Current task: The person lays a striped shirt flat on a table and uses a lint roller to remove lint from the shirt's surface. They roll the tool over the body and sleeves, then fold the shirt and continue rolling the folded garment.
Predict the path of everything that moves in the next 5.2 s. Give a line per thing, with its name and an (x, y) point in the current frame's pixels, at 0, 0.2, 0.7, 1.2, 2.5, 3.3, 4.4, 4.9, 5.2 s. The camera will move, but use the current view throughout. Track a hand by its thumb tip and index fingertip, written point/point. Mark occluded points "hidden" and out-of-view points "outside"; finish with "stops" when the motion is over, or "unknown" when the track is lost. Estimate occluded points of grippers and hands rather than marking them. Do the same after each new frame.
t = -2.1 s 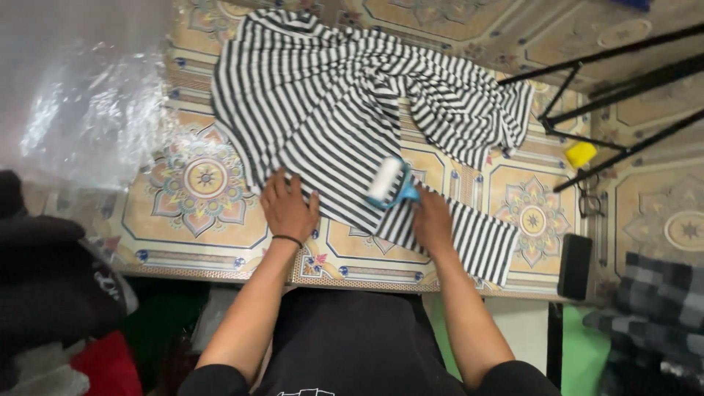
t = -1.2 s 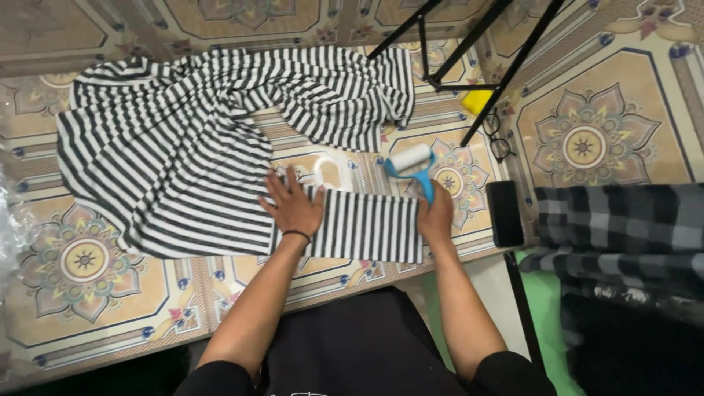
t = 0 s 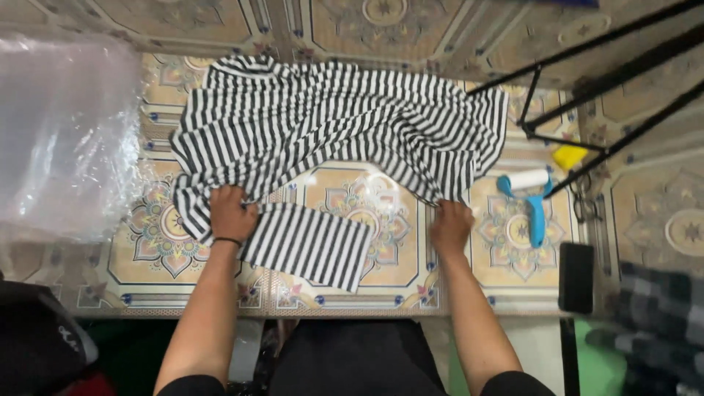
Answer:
black-and-white striped shirt: (330, 126) (333, 153) (341, 172) (344, 189) (325, 178) (334, 182) stops
blue-handled lint roller: (530, 196) (530, 196) (530, 196) (530, 196) (530, 196) (523, 187) (550, 173) stops
left hand: (252, 205)/(244, 201) (230, 211)/(225, 206) (221, 253)/(221, 249) (240, 283)/(235, 279) (201, 150)/(168, 138) (468, 272)/(473, 254) (436, 244)/(423, 218) (365, 233)/(365, 224) (288, 240)/(279, 229)
right hand: (440, 213)/(439, 204) (468, 240)/(468, 237) (480, 276)/(482, 279) (487, 312)/(492, 314) (386, 216)/(405, 195) (519, 214)/(533, 200) (517, 195)/(523, 188) (381, 261)/(387, 232) (349, 253)/(355, 225)

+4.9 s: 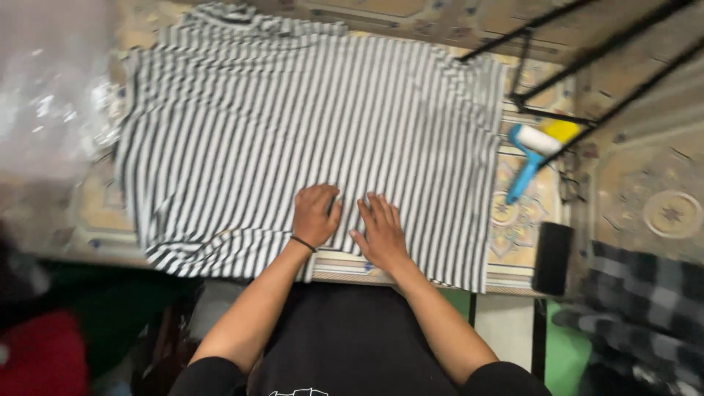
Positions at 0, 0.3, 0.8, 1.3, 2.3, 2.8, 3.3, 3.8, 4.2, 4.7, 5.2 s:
black-and-white striped shirt: (313, 148) (313, 148) (313, 148) (322, 147) (323, 171) (329, 157) (332, 142) (328, 139) (321, 125) (317, 121) (317, 120)
left hand: (339, 202)/(340, 193) (260, 203)/(252, 192) (254, 229)/(237, 205) (191, 251)/(149, 260) (215, 266)/(217, 248) (195, 229)/(195, 216) (200, 158)/(189, 154) (167, 161)/(163, 164) (132, 134)/(128, 146) (150, 160)/(150, 161) (148, 159)/(142, 172)
right hand: (352, 231)/(360, 201) (319, 220)/(328, 192) (360, 225)/(377, 195) (335, 275)/(338, 257) (237, 331)/(217, 299) (311, 262)/(302, 252) (376, 197)/(380, 187) (427, 249)/(423, 245) (443, 217)/(449, 196) (500, 199)/(503, 189) (480, 190)/(506, 184)

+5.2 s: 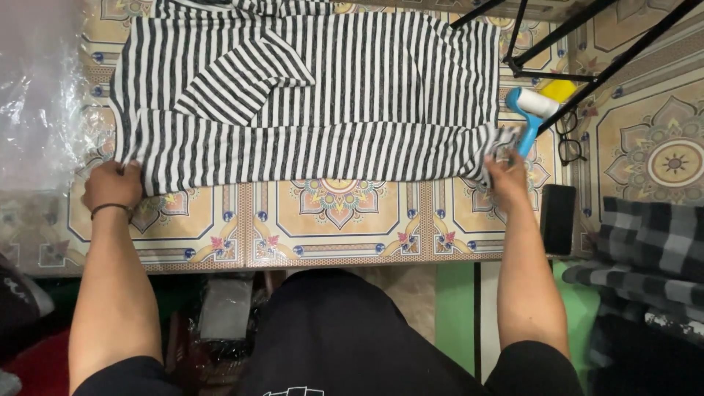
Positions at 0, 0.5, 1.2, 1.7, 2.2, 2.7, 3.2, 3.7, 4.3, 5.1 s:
black-and-white striped shirt: (308, 101) (306, 124) (304, 143) (306, 142) (307, 137) (308, 139) (308, 137) (305, 140) (324, 139) (314, 142)
left hand: (134, 161)/(130, 175) (111, 205)/(117, 219) (344, 217)/(340, 194) (331, 178)/(320, 155) (322, 184)/(311, 181) (323, 182)/(311, 177) (350, 186)/(338, 170) (434, 185)/(437, 167) (481, 188)/(472, 180) (344, 175)/(332, 172)
right hand: (484, 157)/(509, 148) (487, 205)/(488, 199) (465, 179)/(464, 169) (442, 137)/(457, 121) (434, 189)/(436, 165) (489, 171)/(489, 166) (486, 202)/(508, 201) (488, 205)/(507, 197) (481, 198)/(490, 187) (405, 171)/(400, 158)

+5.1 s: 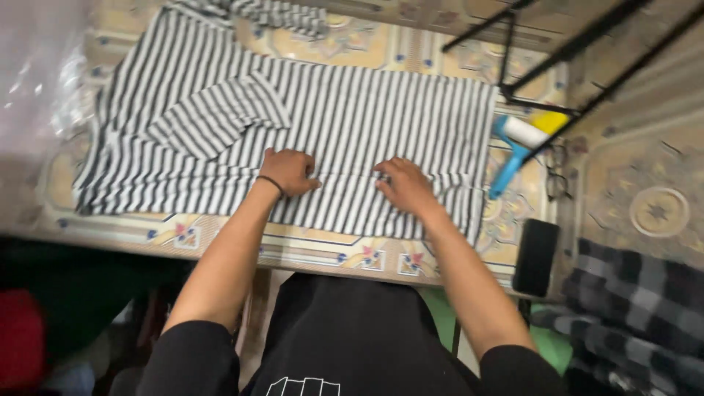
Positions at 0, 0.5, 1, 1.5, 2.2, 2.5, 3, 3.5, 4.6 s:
black-and-white striped shirt: (292, 143) (293, 148) (263, 135) (263, 125) (255, 129) (279, 130) (270, 129) (273, 134) (275, 125)
left hand: (318, 180)/(308, 176) (265, 181)/(254, 166) (128, 159)/(103, 149) (124, 163)/(107, 152) (104, 152)/(94, 169) (103, 171)/(96, 166) (125, 157)/(105, 141) (132, 141)/(121, 144) (176, 134)/(169, 126)
right hand: (379, 185)/(377, 171) (382, 192)/(392, 185) (262, 129)/(269, 113) (254, 75)/(251, 69) outside (282, 86)/(290, 66) (274, 162)/(285, 164) (313, 169)/(332, 165) (226, 88)/(225, 76)

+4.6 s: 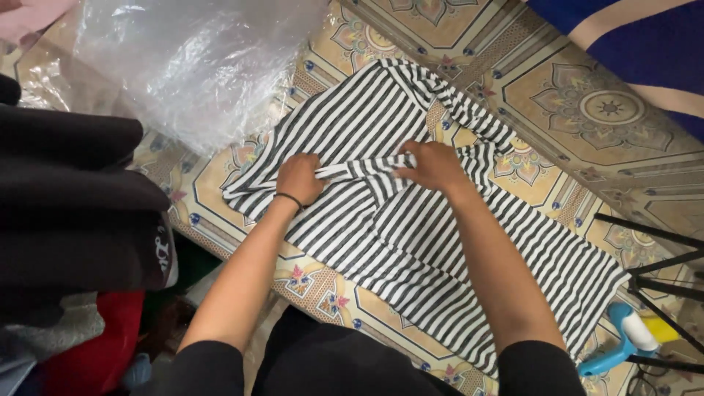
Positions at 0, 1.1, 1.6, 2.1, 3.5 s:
left hand: (324, 183)/(319, 171) (299, 187)/(294, 179) (282, 215)/(287, 210) (291, 225)/(287, 205) (390, 295)/(387, 288)
right hand: (398, 173)/(400, 158) (455, 246)/(463, 227) (484, 320)/(486, 315) (484, 346)/(487, 338) (473, 333)/(489, 319)

